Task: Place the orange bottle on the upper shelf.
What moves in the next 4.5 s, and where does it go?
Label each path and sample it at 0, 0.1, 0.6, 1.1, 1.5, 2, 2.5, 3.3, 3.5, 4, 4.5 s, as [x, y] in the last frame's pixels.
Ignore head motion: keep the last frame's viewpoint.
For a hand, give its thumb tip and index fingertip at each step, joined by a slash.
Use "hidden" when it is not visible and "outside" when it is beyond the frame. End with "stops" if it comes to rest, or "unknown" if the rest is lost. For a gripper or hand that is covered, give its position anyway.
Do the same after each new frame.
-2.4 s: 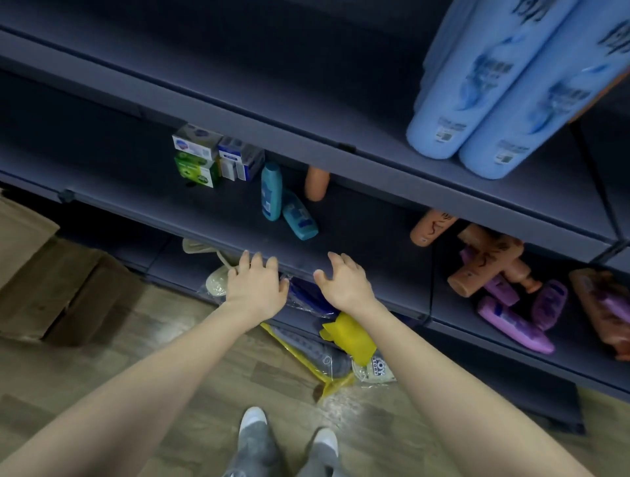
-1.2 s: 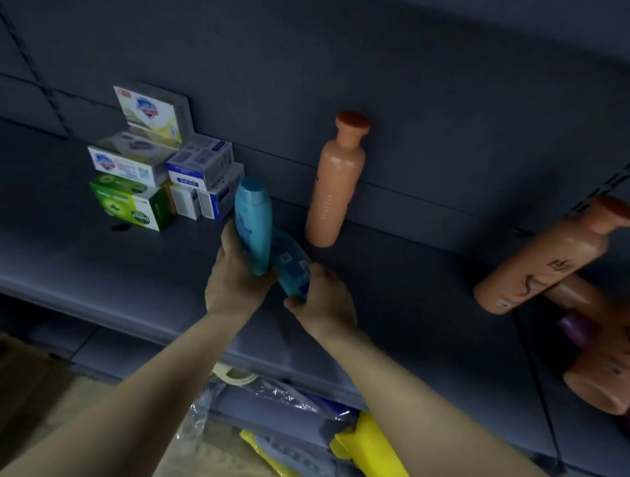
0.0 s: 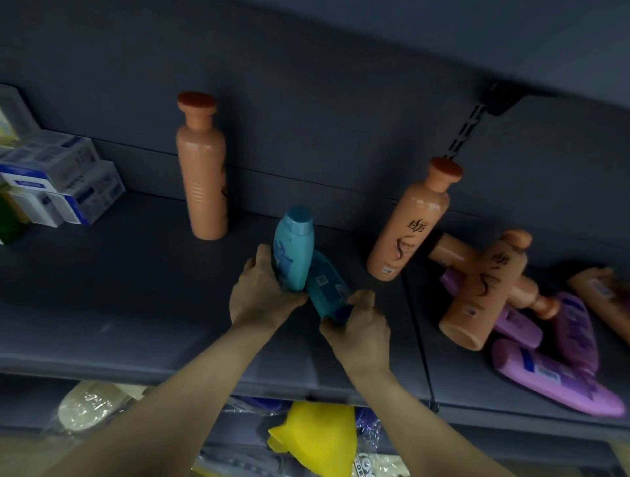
orange shampoo bottle: [203, 171] [203, 171] [203, 171] [203, 171] [203, 171] [197, 166] [192, 170] [195, 244] [196, 254] [169, 259] [146, 293]
teal bottle: [293, 248] [293, 249] [279, 260] stops
teal bottle with blue label: [328, 286] [328, 288] [336, 301] stops
left hand: [308, 295]/[280, 262] [307, 298]/[280, 261] [219, 309]/[199, 262] [165, 295]/[135, 248] [191, 254]/[168, 214] [218, 234]/[205, 185] [213, 227]/[199, 190] [177, 300]/[172, 247] [181, 311]/[157, 246] [175, 325]/[144, 266] [185, 349]/[182, 308]
right hand: [326, 313]/[351, 295] [321, 317]/[347, 297] [214, 347]/[216, 314] [190, 270]/[208, 230] [194, 232]/[220, 198] [197, 202]/[239, 172] [183, 217]/[215, 188] [170, 271]/[208, 246] [140, 275]/[199, 257] [177, 287]/[180, 295] [187, 295]/[178, 304]

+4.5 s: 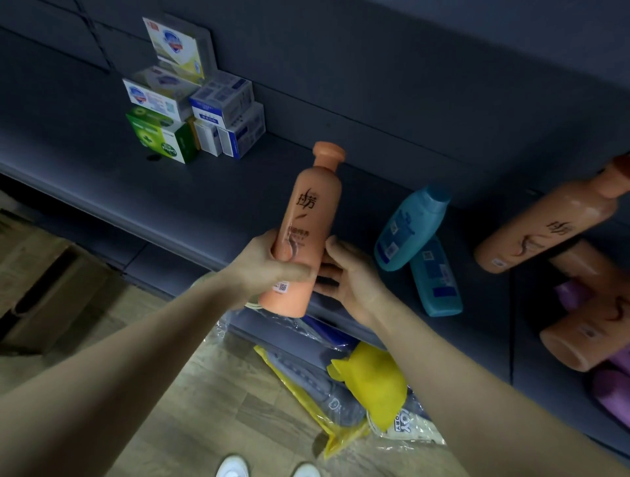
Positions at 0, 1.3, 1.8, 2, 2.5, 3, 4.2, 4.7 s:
orange shampoo bottle: [305, 234] [245, 295] [197, 349] [178, 383] hidden hidden hidden hidden
left hand: [315, 283]/[309, 248] [267, 389]/[257, 285] [225, 442]/[213, 307] outside/[206, 319] unknown
right hand: [317, 240]/[309, 245] [229, 354]/[266, 290] [172, 438]/[237, 312] outside/[240, 325] unknown

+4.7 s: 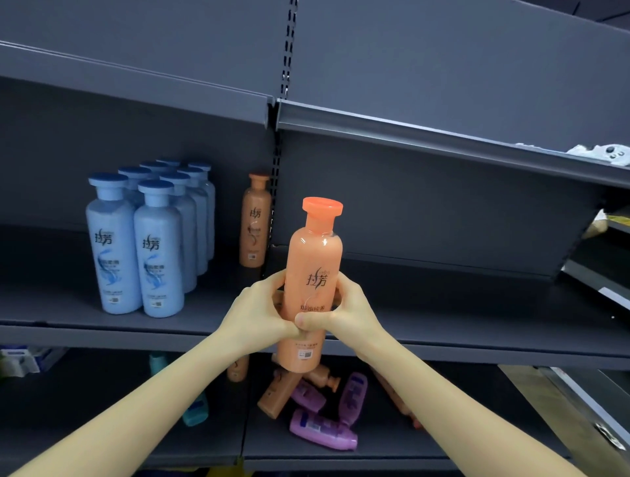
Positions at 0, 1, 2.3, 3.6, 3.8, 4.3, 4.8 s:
orange shampoo bottle: [311, 285] [324, 261] [309, 234] [287, 223] stops
left hand: [308, 332]/[313, 287] [324, 302]/[320, 262] [284, 261]/[273, 239] [267, 248]/[242, 225] [262, 254]/[243, 227] stops
right hand: [292, 324]/[303, 281] [308, 293]/[316, 264] [296, 256]/[310, 237] [274, 243]/[288, 229] [277, 257]/[288, 239] [273, 254]/[284, 238] [272, 254]/[285, 239]

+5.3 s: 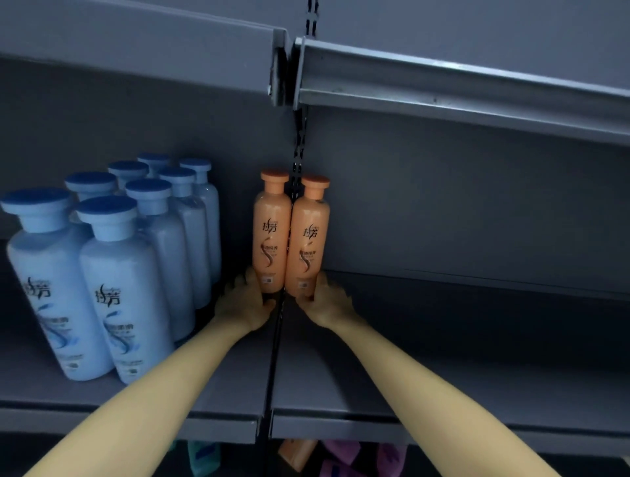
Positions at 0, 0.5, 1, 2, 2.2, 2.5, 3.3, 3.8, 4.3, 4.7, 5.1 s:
orange shampoo bottle: [298, 452] [298, 452] [298, 452] [298, 452] [298, 452] [298, 452] [298, 452] [298, 452] [298, 452] [298, 452] [317, 434]
left hand: [275, 298]/[254, 262] [282, 325]/[267, 301] [308, 346]/[285, 319] outside outside outside outside outside outside outside/[271, 449] [294, 448]/[276, 415]
right hand: [293, 293]/[311, 276] [302, 327]/[320, 302] [324, 353]/[339, 325] outside outside outside outside outside outside [309, 463]/[322, 453] [302, 442]/[310, 432]

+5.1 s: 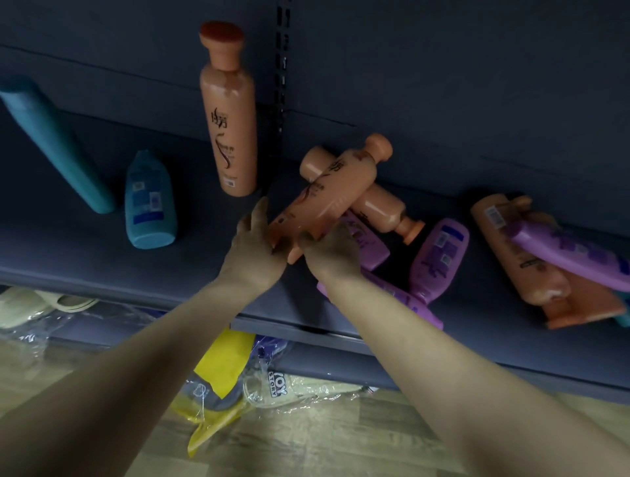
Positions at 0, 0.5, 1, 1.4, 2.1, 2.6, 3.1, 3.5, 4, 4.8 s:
orange shampoo bottle: [327, 200] [334, 199] [327, 214] [320, 210] [217, 322] [78, 400] hidden hidden hidden hidden
left hand: [287, 236]/[263, 192] [299, 250]/[282, 218] [282, 256]/[268, 218] [269, 301]/[256, 243] [251, 392]/[219, 305] outside/[73, 383] unknown
right hand: [302, 230]/[316, 225] [284, 226]/[292, 223] [272, 235]/[279, 226] [264, 251]/[281, 232] [223, 400]/[249, 329] outside/[166, 392] outside unknown

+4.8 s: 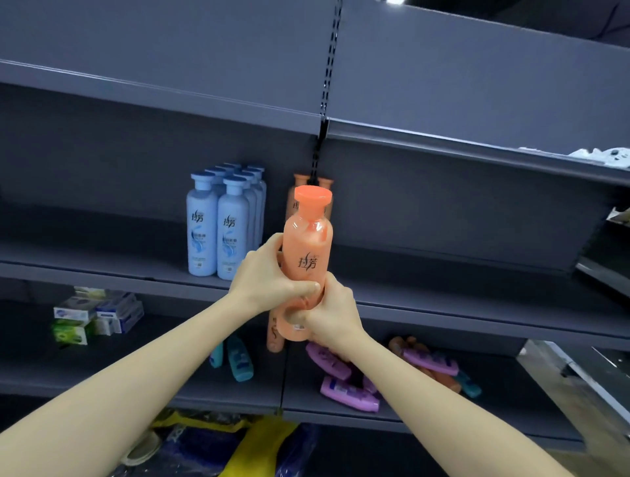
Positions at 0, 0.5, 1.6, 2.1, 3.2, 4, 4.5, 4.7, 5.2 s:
orange shampoo bottle: [304, 264] [314, 254] [324, 231] [315, 233] [299, 225] stops
left hand: [318, 289]/[302, 248] [329, 277]/[311, 239] [339, 244]/[321, 221] [329, 244]/[313, 223] [306, 235]/[291, 209] [283, 219]/[293, 222] stops
right hand: [288, 314]/[302, 287] [297, 298]/[311, 271] [313, 264]/[322, 246] [304, 266]/[311, 251] [287, 249]/[294, 235] stops

